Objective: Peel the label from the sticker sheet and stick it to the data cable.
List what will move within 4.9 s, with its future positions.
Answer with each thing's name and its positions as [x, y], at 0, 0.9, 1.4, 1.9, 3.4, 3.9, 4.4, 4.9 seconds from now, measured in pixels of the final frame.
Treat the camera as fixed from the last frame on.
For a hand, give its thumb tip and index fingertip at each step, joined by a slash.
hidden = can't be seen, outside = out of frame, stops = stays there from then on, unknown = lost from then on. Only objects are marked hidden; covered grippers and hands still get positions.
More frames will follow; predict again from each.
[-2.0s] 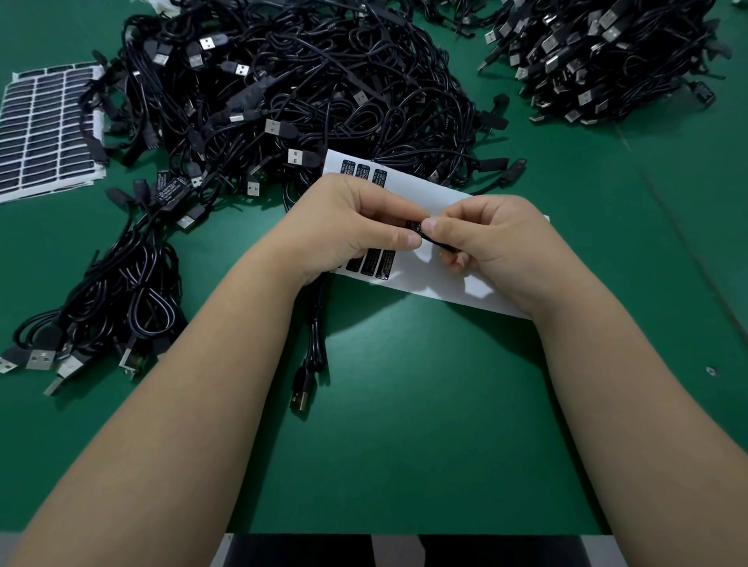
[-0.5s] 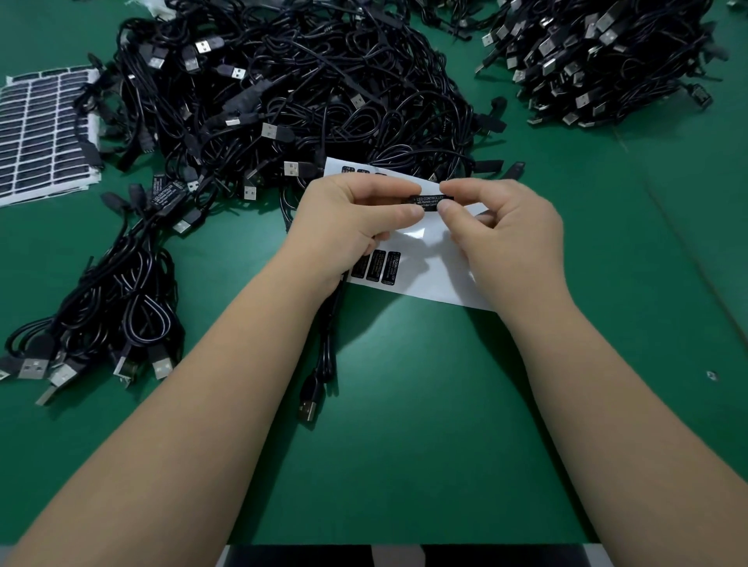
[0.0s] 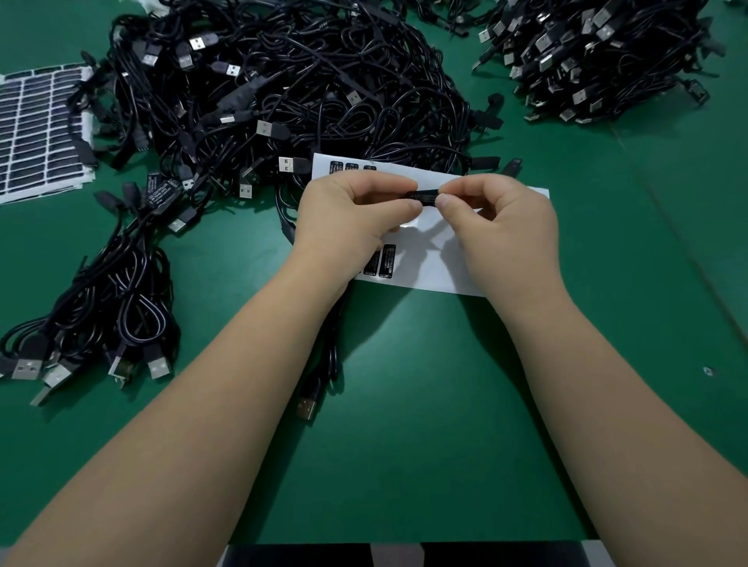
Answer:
bundled black USB cable: [335, 313] [341, 313] [340, 312] [343, 295] [346, 340] [352, 310] stops
left hand: [417, 205]/[415, 185] [419, 212]/[426, 194] [419, 211]/[425, 193] [414, 197]/[416, 181] [439, 204]/[448, 192] [425, 198]/[435, 197] [433, 200]/[441, 203] [433, 203]/[441, 206]
right hand: [437, 191]/[438, 191] [447, 195]/[463, 176] [445, 193]/[460, 179] [466, 183]/[444, 200] [456, 191]/[449, 192] [439, 183]/[443, 183] [454, 177]/[458, 184] [455, 179]/[466, 189]

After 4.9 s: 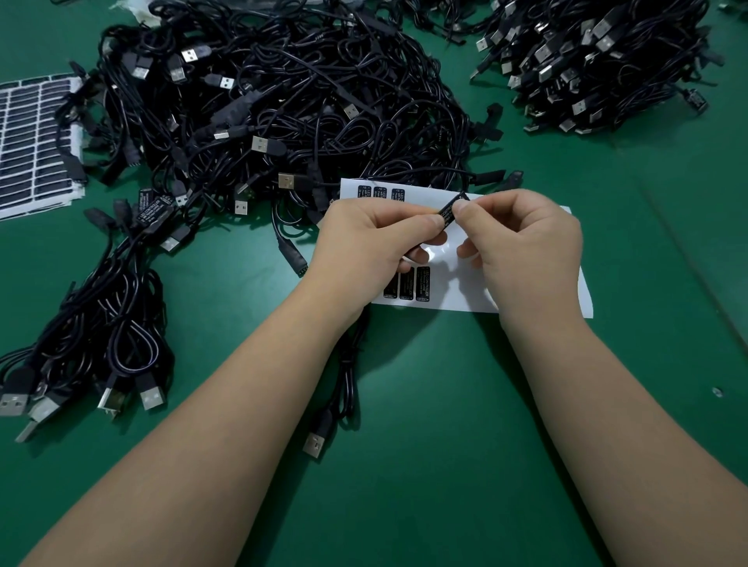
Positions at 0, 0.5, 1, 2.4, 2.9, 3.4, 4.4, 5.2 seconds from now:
white sticker sheet with black labels: [448, 260] [448, 260] [448, 260] [448, 260] [469, 290] [439, 290] [430, 197] [436, 203]
bundled black USB cable: [353, 339] [352, 343] [348, 372] [139, 315] [91, 318] stops
small black printed label: hidden hidden hidden [437, 321] [437, 321] [430, 331] [431, 242] [438, 244]
left hand: [434, 221]/[443, 224] [434, 222]/[451, 218] [445, 231]/[447, 211] [141, 236]/[118, 234] [455, 227]/[439, 210] [402, 246]/[397, 198] [380, 198]/[414, 202] [370, 182]/[411, 197]
right hand: [456, 197]/[469, 207] [457, 193]/[451, 209] [469, 204]/[459, 198] [470, 214]/[461, 219] [492, 204]/[480, 209] [494, 198]/[491, 200] [431, 221]/[420, 208] [435, 226]/[425, 223]

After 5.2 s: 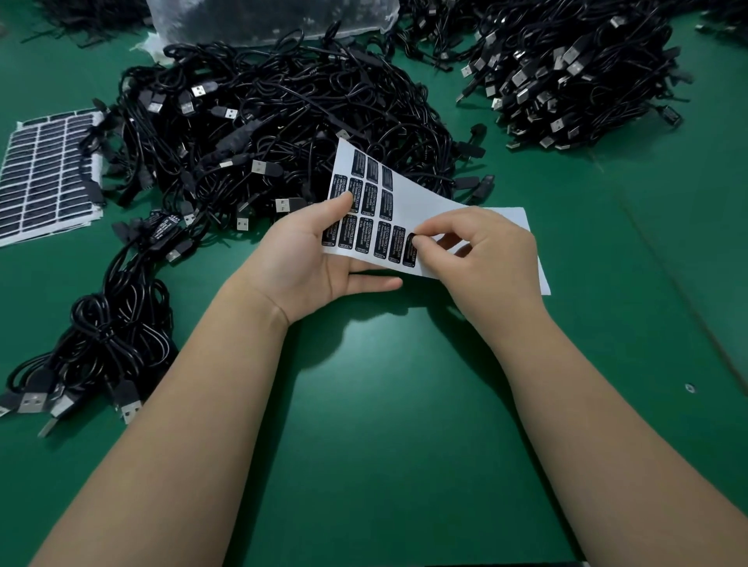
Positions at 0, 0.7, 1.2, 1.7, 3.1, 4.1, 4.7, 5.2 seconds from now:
white sticker sheet with black labels: [411, 215] [425, 290] [428, 320] stops
bundled black USB cable: hidden hidden hidden hidden hidden [346, 182] [375, 260] [386, 214]
small black printed label: [410, 250] [424, 227] [402, 236] [398, 236] [429, 194] [425, 212] [406, 185] [427, 189]
left hand: [357, 198]/[395, 210] [387, 234]/[384, 216] [394, 218]/[396, 227] [393, 229]/[391, 236] [392, 218]/[423, 196] [333, 186]/[339, 197] [362, 186]/[370, 231] [367, 201]/[392, 218]
right hand: [418, 236]/[408, 234] [426, 236]/[422, 209] [406, 238]/[430, 188] [405, 239]/[424, 197] [449, 192]/[438, 204] [440, 216]/[429, 215] [429, 225]/[417, 197] [441, 215]/[435, 202]

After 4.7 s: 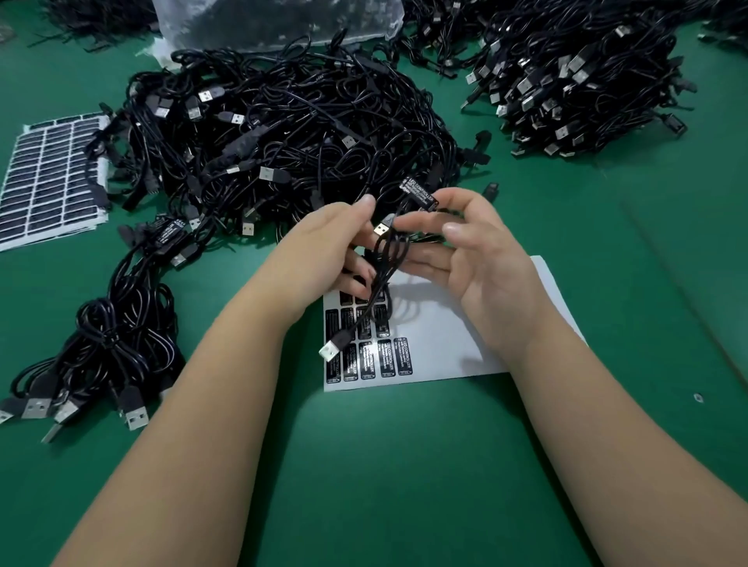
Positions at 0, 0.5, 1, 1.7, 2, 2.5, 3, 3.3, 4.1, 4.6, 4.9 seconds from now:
bundled black USB cable: [381, 267] [392, 220] [387, 239] [388, 228] [384, 224] [384, 218] [377, 218] [377, 218] [380, 218] stops
small black printed label: [418, 194] [438, 197] [444, 181] [464, 182] [460, 181] [432, 218] [415, 229] stops
left hand: [369, 192]/[377, 237] [374, 208]/[399, 224] [409, 238]/[405, 229] [413, 238]/[421, 215] [411, 248]/[416, 219] [406, 234]/[422, 215] [408, 237]/[421, 216] [406, 236]/[420, 215] [409, 235]/[424, 217] [412, 236]/[428, 222] [411, 238]/[428, 222]
right hand: [437, 232]/[424, 204] [448, 222]/[442, 209] [426, 237]/[445, 191] [437, 223]/[467, 192] [436, 224]/[462, 191] [434, 216]/[431, 224] [421, 226]/[425, 236] [419, 228]/[425, 236] [422, 228]/[425, 241] [426, 229]/[431, 243] [424, 230]/[434, 245]

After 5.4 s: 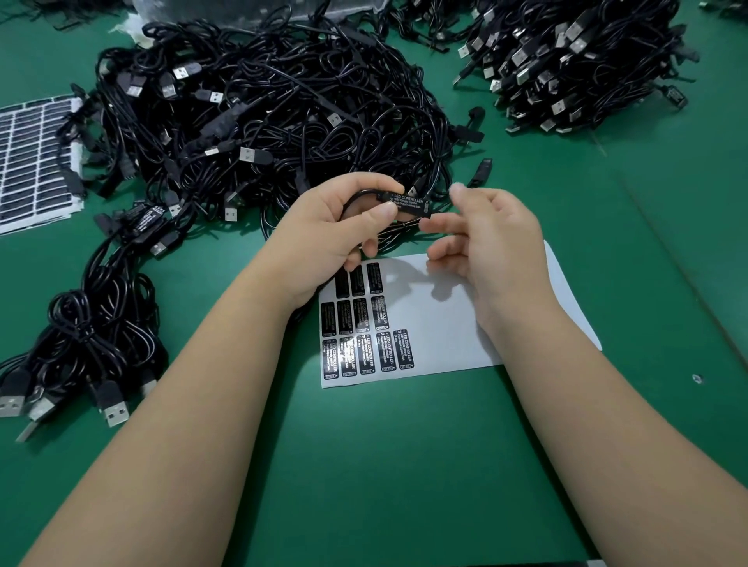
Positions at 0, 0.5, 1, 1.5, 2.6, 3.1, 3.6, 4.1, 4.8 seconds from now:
bundled black USB cable: [365, 193] [363, 190] [382, 194] [375, 193] [378, 202] [374, 203] [376, 206] [362, 190] [378, 199]
small black printed label: [404, 202] [405, 197] [415, 198] [414, 202] [410, 208] [409, 214] [413, 217] [405, 191] [410, 207]
left hand: [393, 206]/[405, 188] [389, 204]/[397, 183] [407, 204]/[418, 182] [401, 209]/[410, 183] [408, 218]/[417, 194] [400, 213]/[408, 198] [404, 218]/[409, 202] [385, 197]/[390, 183] [394, 207]/[399, 194]
right hand: [452, 183]/[450, 198] [431, 201]/[427, 183] [435, 193]/[433, 196] [424, 202]/[433, 198] [422, 203]/[431, 204] [417, 204]/[425, 205] [420, 205]/[429, 208] [456, 202]/[443, 187] [423, 201]/[421, 202]

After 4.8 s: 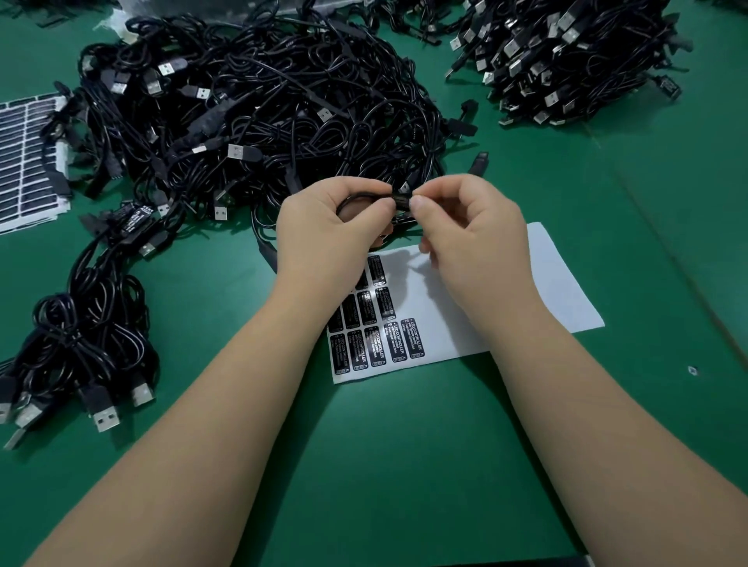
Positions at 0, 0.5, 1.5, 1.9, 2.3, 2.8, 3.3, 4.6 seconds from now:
bundled black USB cable: [369, 195] [373, 204] [371, 204] [408, 210] [420, 219] [417, 221] [422, 223] [132, 332]
small black printed label: [402, 202] [413, 212] [411, 211] [418, 208] [427, 212] [419, 216] [425, 218] [133, 220]
left hand: [386, 203]/[390, 190] [398, 213]/[405, 199] [398, 212]/[405, 199] [400, 203]/[405, 206] [409, 221]/[425, 213] [403, 225]/[420, 213] [404, 228]/[425, 214] [129, 230]/[56, 216]
right hand: [415, 196]/[413, 197] [428, 202]/[452, 201] [427, 197]/[445, 199] [429, 187]/[421, 197] [438, 187]/[419, 192] [423, 196]/[413, 190] [431, 187]/[420, 198] [468, 173]/[432, 205]

